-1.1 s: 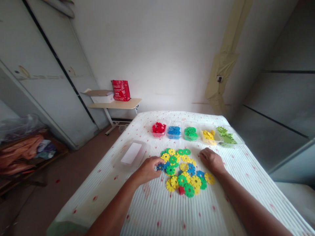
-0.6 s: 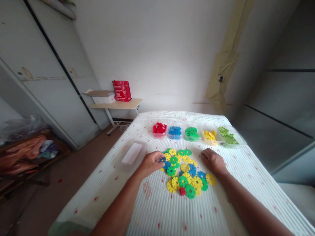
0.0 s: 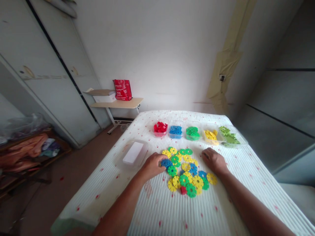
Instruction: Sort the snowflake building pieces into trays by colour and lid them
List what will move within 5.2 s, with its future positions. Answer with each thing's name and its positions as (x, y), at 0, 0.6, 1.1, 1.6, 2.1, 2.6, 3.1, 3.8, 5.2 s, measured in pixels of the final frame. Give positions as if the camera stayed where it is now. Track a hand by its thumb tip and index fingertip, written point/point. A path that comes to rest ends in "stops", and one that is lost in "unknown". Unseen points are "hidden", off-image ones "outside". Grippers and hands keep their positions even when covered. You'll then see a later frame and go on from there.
blue snowflake piece: (164, 163) (165, 162) (167, 162) (167, 162) (168, 164) (168, 163) (170, 163) (170, 159) hidden
left hand: (162, 168)/(168, 159) (163, 166)/(168, 158) (165, 167)/(173, 157) (166, 167)/(172, 158) (166, 169)/(174, 159) (166, 168)/(172, 159) (169, 168)/(173, 161) (169, 164)/(172, 156) (162, 159)/(168, 155)

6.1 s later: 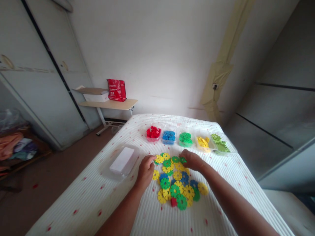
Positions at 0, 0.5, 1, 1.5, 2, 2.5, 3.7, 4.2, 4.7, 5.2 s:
green snowflake piece: (183, 160) (178, 157) (177, 159) (182, 147) hidden hidden hidden hidden hidden hidden
green snowflake piece: (175, 159) (175, 159) (176, 160) (182, 148) hidden hidden hidden hidden hidden hidden
yellow snowflake piece: (179, 167) (179, 167) (179, 167) (179, 167) (179, 167) (179, 167) (181, 159) hidden hidden hidden
yellow snowflake piece: hidden hidden hidden (174, 159) (174, 159) (173, 158) (180, 159) hidden hidden hidden
yellow snowflake piece: (203, 189) (203, 189) (203, 189) (203, 189) (203, 189) (203, 189) (203, 189) (203, 189) (204, 190) (192, 173)
right hand: (186, 164)/(180, 159) (180, 160)/(174, 154) (178, 163)/(175, 158) (183, 151)/(181, 147) (179, 155)/(174, 151) (174, 163)/(171, 156) (180, 165)/(176, 160) (206, 140)/(205, 134) (207, 197)/(202, 188) (193, 177)/(185, 166)

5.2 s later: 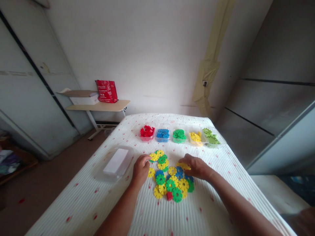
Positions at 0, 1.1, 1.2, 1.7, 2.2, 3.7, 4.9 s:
yellow snowflake piece: (186, 167) (194, 136) hidden hidden hidden hidden hidden
yellow snowflake piece: (181, 165) (193, 137) hidden hidden hidden hidden hidden
left hand: (147, 162)/(151, 159) (146, 162)/(151, 159) (146, 162)/(151, 159) (150, 162)/(152, 153) (155, 162)/(152, 152) (153, 159)/(152, 155) (153, 161)/(154, 155)
right hand: (187, 171)/(179, 161) (194, 139)/(192, 135) (190, 145)/(189, 144) (190, 153)/(190, 157) stops

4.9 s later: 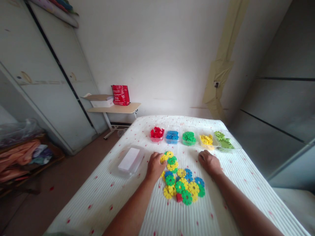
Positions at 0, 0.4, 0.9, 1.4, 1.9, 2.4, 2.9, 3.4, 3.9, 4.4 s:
yellow snowflake piece: (164, 159) (165, 158) (164, 159) (164, 159) (163, 158) (168, 159) (173, 161) (211, 137) hidden hidden
green snowflake piece: (171, 161) (171, 161) (171, 161) (171, 161) (171, 161) (171, 161) (171, 161) (171, 161) (172, 158) (179, 157)
left hand: (163, 161)/(164, 155) (165, 162)/(167, 153) (164, 162)/(167, 153) (164, 162)/(165, 154) (163, 162)/(165, 152) (167, 164)/(167, 148) (171, 166)/(171, 150) (157, 160)/(161, 152) stops
right hand: (201, 156)/(201, 160) (201, 156)/(201, 160) (200, 156)/(200, 159) (200, 156)/(201, 159) (200, 156)/(201, 159) (189, 155)/(187, 157) (176, 159)/(179, 160) (210, 138)/(209, 136) (170, 160)/(173, 157) (178, 161)/(177, 158)

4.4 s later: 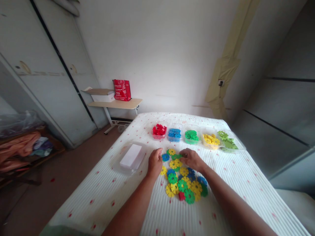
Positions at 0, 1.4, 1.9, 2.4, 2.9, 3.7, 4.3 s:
green snowflake piece: (183, 156) (175, 167) (177, 163) (187, 144) hidden hidden hidden
green snowflake piece: (177, 169) (175, 169) (177, 164) (187, 146) hidden hidden hidden
yellow snowflake piece: (177, 163) (177, 163) (177, 163) (177, 163) (177, 163) (185, 158) (186, 169)
right hand: (182, 159)/(179, 157) (176, 174)/(173, 167) (180, 169)/(177, 162) (189, 147)/(187, 147) (188, 152)/(184, 148) (186, 161)/(184, 157) (184, 171)/(184, 167)

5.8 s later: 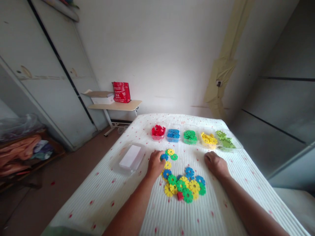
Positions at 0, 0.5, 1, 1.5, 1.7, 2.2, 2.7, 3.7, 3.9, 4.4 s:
yellow snowflake piece: (171, 152) (172, 152) (169, 151) (170, 152) (168, 151) (165, 149) (161, 148) (159, 148) (158, 147) hidden
left hand: (162, 160)/(165, 153) (171, 162)/(173, 154) (163, 158)/(165, 153) (165, 157)/(169, 151) (170, 157)/(170, 151) (164, 156)/(164, 148) (166, 156)/(161, 149) (166, 158)/(165, 151) (165, 154)/(166, 153) (165, 154)/(165, 152)

